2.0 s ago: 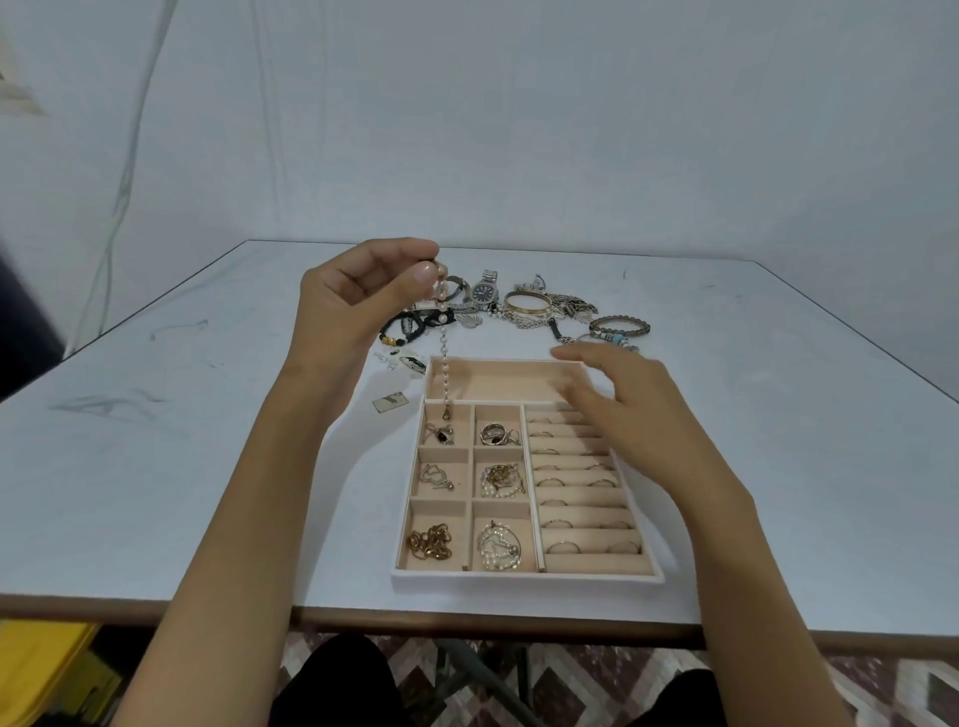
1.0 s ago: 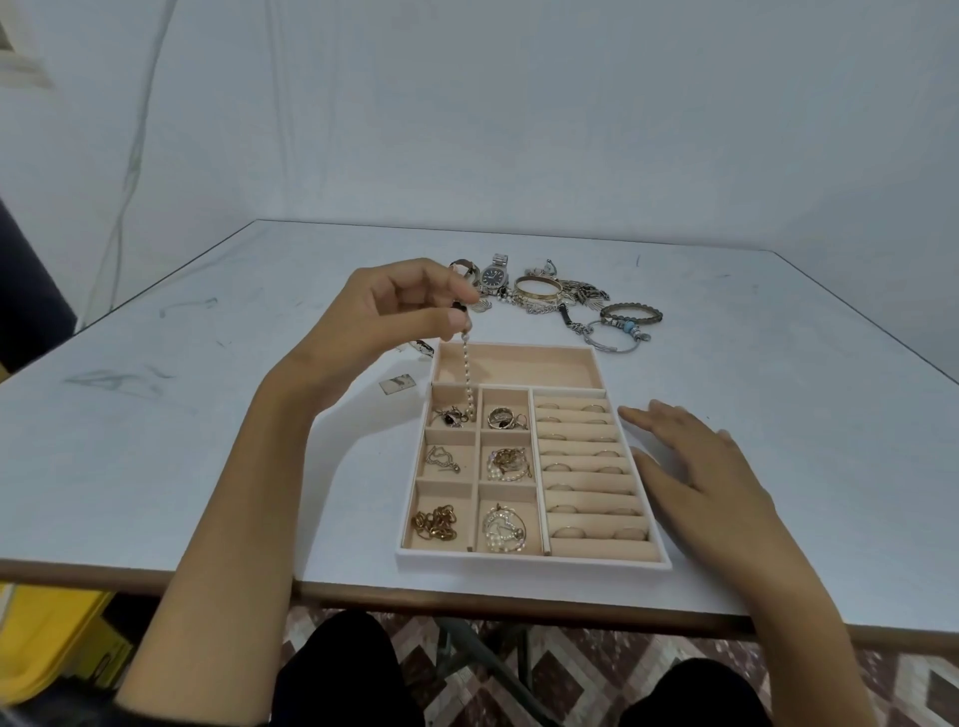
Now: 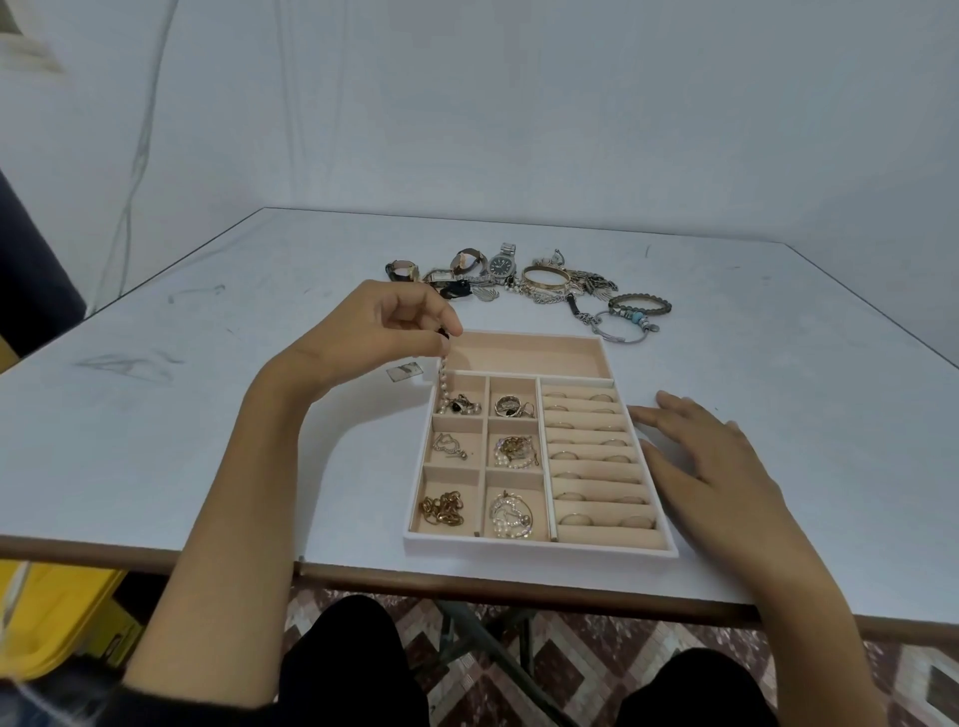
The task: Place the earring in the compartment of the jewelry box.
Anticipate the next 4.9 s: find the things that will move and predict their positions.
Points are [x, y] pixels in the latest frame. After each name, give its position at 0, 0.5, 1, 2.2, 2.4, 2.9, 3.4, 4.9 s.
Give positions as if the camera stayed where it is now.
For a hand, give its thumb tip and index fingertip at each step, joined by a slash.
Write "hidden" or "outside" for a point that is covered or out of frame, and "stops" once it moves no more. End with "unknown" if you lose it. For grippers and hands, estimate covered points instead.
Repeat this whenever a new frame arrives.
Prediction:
pearl bracelet with black charm: [445, 382] [455, 388] [460, 392] [463, 404] stops
left hand: [452, 350]/[458, 336] [470, 340]/[464, 328] [477, 361]/[474, 348] [471, 401]/[481, 382] [476, 392]/[479, 377] [485, 398]/[486, 379] [470, 365]/[471, 350] [484, 306]/[499, 300]
right hand: [634, 431]/[615, 396] [635, 433]/[616, 398] [633, 433]/[614, 398] [634, 432]/[615, 397] [633, 434]/[615, 397] [632, 432]/[614, 396] [629, 428]/[613, 402] [552, 275]/[542, 277]

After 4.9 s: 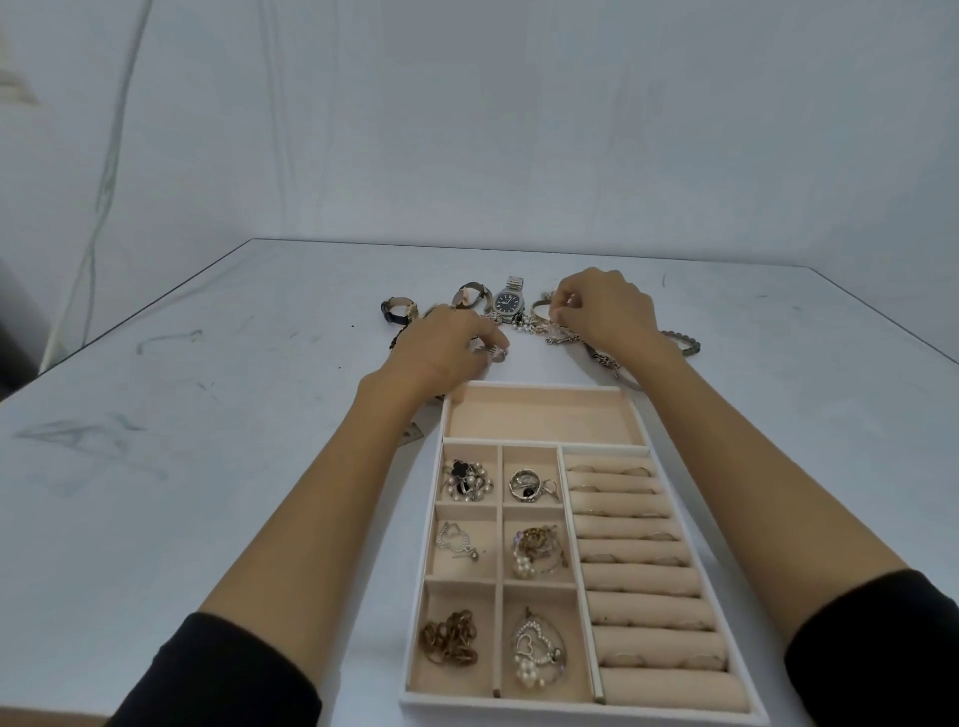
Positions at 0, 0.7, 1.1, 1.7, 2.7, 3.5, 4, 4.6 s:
silver fan-shaped earring: [496, 354] [491, 355] [489, 330] [516, 345] [515, 356] [506, 328] [506, 316] [461, 356]
small silver dangling earring: hidden [571, 288] [567, 317] [552, 335] [560, 374] [566, 323] [563, 328] [546, 394]
gold earring with dangling chains: hidden [572, 307] [570, 335] [550, 363] hidden [539, 377] stops
left hand: [490, 350]/[507, 342] [493, 352]/[494, 341] [491, 321]/[488, 310] [553, 355]/[543, 354] [513, 349]/[525, 347] [498, 326]/[514, 323] [495, 331]/[511, 299] [454, 347]/[454, 334]
right hand: [565, 313]/[554, 315] [579, 266]/[573, 272] [576, 293]/[570, 297] [565, 317]/[556, 320] [574, 373]/[556, 367] [574, 323]/[575, 321] [574, 333]/[566, 324] [559, 380]/[551, 379]

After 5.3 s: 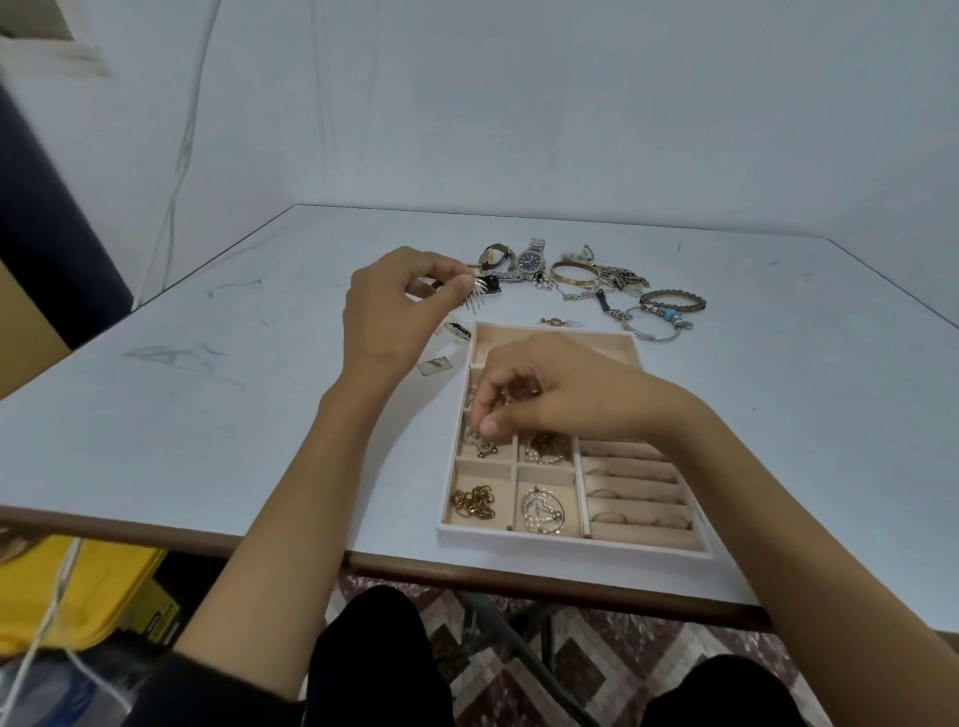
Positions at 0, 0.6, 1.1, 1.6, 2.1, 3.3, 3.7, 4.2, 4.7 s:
silver fan-shaped earring: [475, 292] [473, 301] [475, 296] [497, 365] [488, 443] stops
left hand: [473, 273]/[472, 270] [475, 276]/[475, 274] [472, 275]/[475, 273] [509, 350]/[507, 348] [504, 431]/[508, 411] [501, 289]/[517, 288] [553, 323]/[562, 322] [540, 326]/[544, 318] [504, 294]/[530, 288]
right hand: [484, 429]/[480, 428] [483, 427]/[478, 430] [627, 340]/[605, 329] [677, 421]/[670, 379] [675, 420]/[669, 377] [626, 303]/[615, 297] [564, 328]/[563, 315] [593, 318]/[591, 314] [568, 311]/[553, 308]

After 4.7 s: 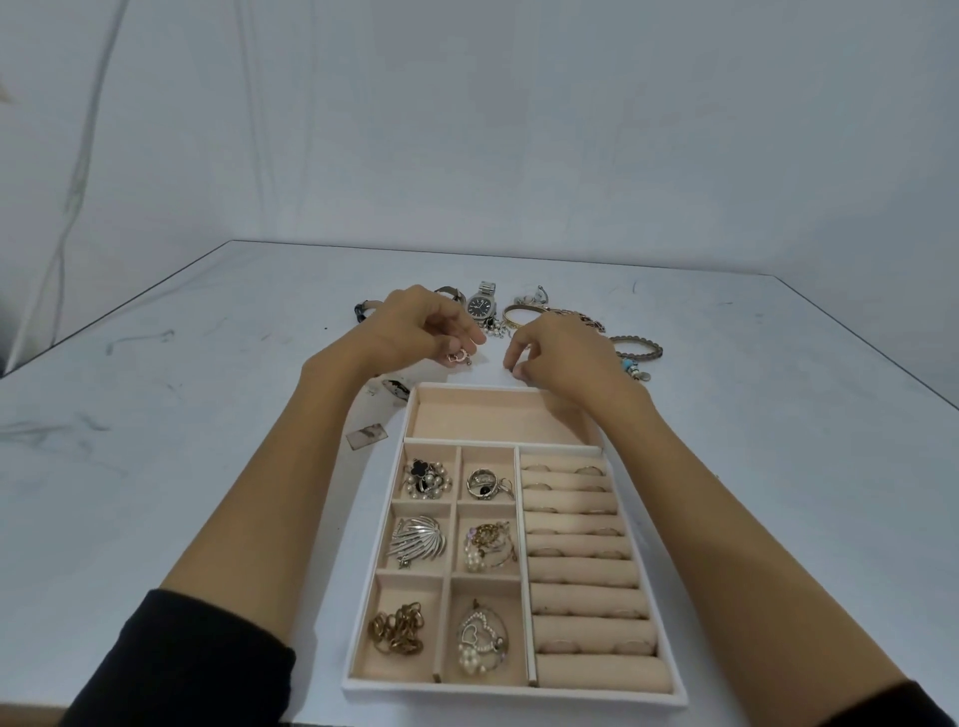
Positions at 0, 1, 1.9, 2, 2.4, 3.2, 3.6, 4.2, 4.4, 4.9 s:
gold earring with dangling chains: [518, 373] [535, 328] [503, 403] [502, 410] [483, 446] [485, 474] [487, 475] stops
rhinestone heart earring: [458, 355] [456, 316] [426, 356] [428, 357] [438, 359] [440, 363] [440, 366] [440, 368] [437, 368] [429, 371]
left hand: [449, 346]/[476, 340] [448, 314]/[456, 299] [402, 361]/[436, 338] [406, 365]/[433, 342] [433, 376]/[441, 350] [435, 377]/[444, 358] [436, 383]/[445, 363] [437, 386]/[445, 363] [430, 384]/[443, 362] [420, 391]/[447, 361]
right hand: [519, 363]/[503, 360] [540, 315]/[544, 303] [512, 382]/[509, 364] [510, 388]/[507, 370] [493, 425]/[485, 409] [486, 462]/[481, 451] [486, 458]/[484, 460] [481, 453]/[475, 454] [558, 415]/[528, 407] [632, 494]/[611, 444]

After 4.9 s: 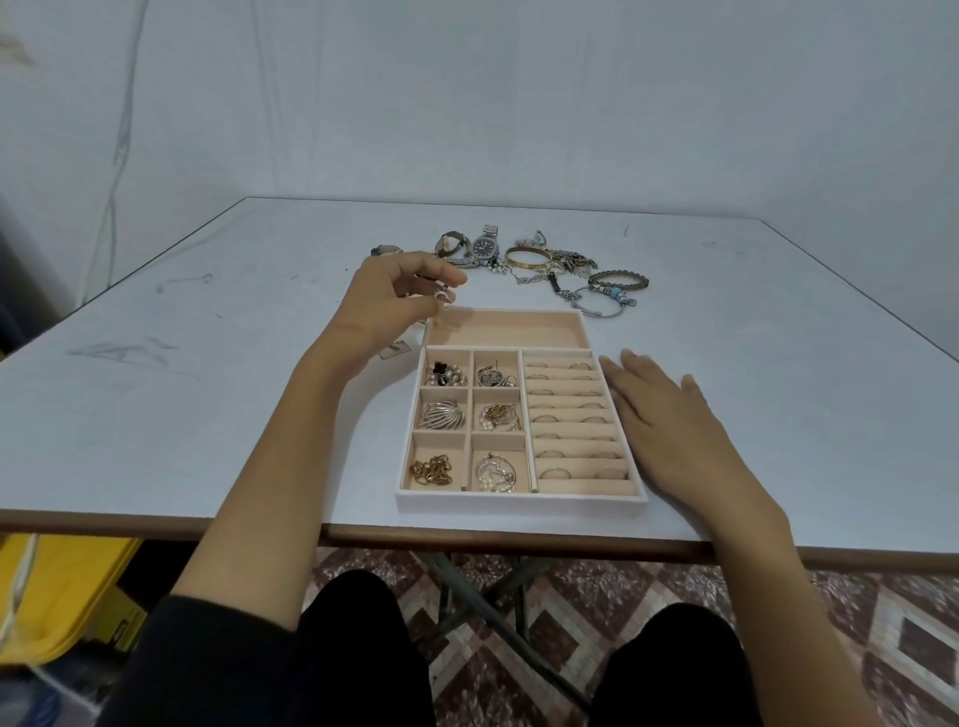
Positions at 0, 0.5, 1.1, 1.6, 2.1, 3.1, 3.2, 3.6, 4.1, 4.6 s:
rhinestone heart earring: [444, 297] [440, 402] [442, 466] [440, 468] [437, 479] stops
left hand: [438, 308]/[460, 280] [444, 410]/[457, 375] [453, 468]/[483, 443] [453, 462]/[456, 450] [453, 462]/[450, 457] [431, 310]/[441, 304] [430, 308]/[445, 305] [469, 273]/[478, 280] [488, 273]/[497, 267] [469, 240]/[480, 246]
right hand: [615, 384]/[599, 351] [611, 391]/[604, 347] [611, 386]/[602, 348] [611, 388]/[602, 349] [611, 387]/[601, 350] [564, 293]/[568, 314] [559, 302]/[567, 315] [559, 299]/[560, 299] [564, 279]/[552, 277] [549, 281]/[531, 265]

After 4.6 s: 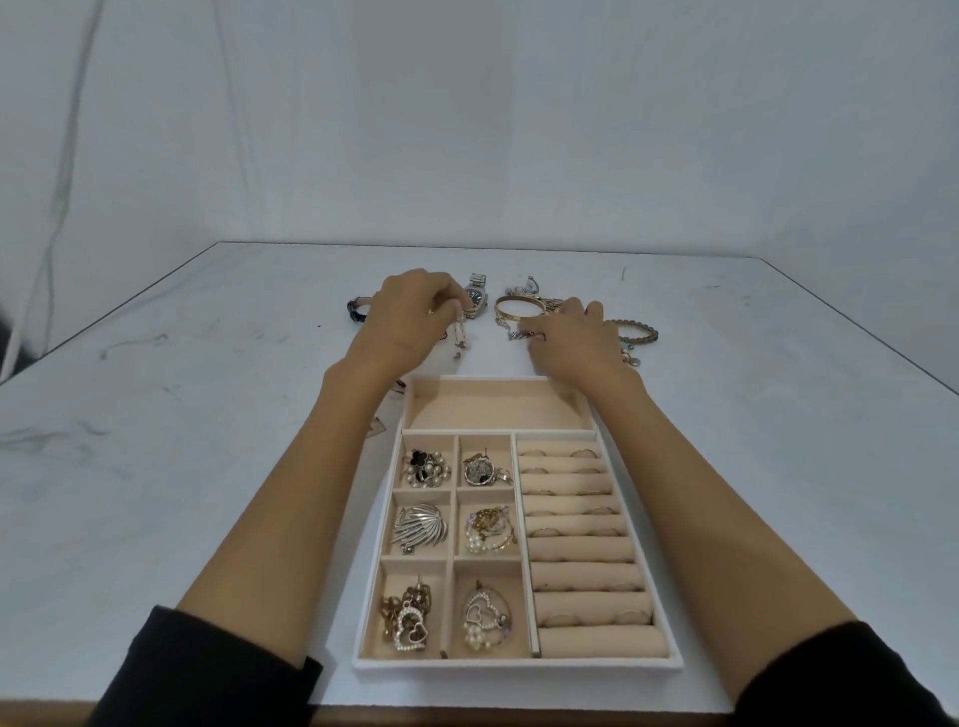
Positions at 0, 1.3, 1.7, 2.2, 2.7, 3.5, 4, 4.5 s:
pearl bracelet with black charm: [458, 330] [452, 322] [439, 327] [439, 330] [437, 335] [436, 331] [446, 309] [428, 345]
chain bracelet with black bar: [532, 336] [530, 343] [533, 358] [550, 370] [546, 370] [528, 330] [513, 322] [526, 341]
left hand: [453, 298]/[465, 303] [444, 271]/[462, 270] [444, 275]/[463, 274] [446, 279]/[464, 281] [448, 281]/[465, 282] [448, 281]/[466, 278] [448, 259]/[465, 238] [435, 293]/[449, 269]
right hand: [543, 337]/[523, 318] [524, 253]/[526, 262] [533, 287]/[527, 280] [550, 362]/[533, 344] [558, 356]/[539, 363] [533, 284]/[526, 275] [512, 265]/[508, 248] [531, 255]/[509, 246]

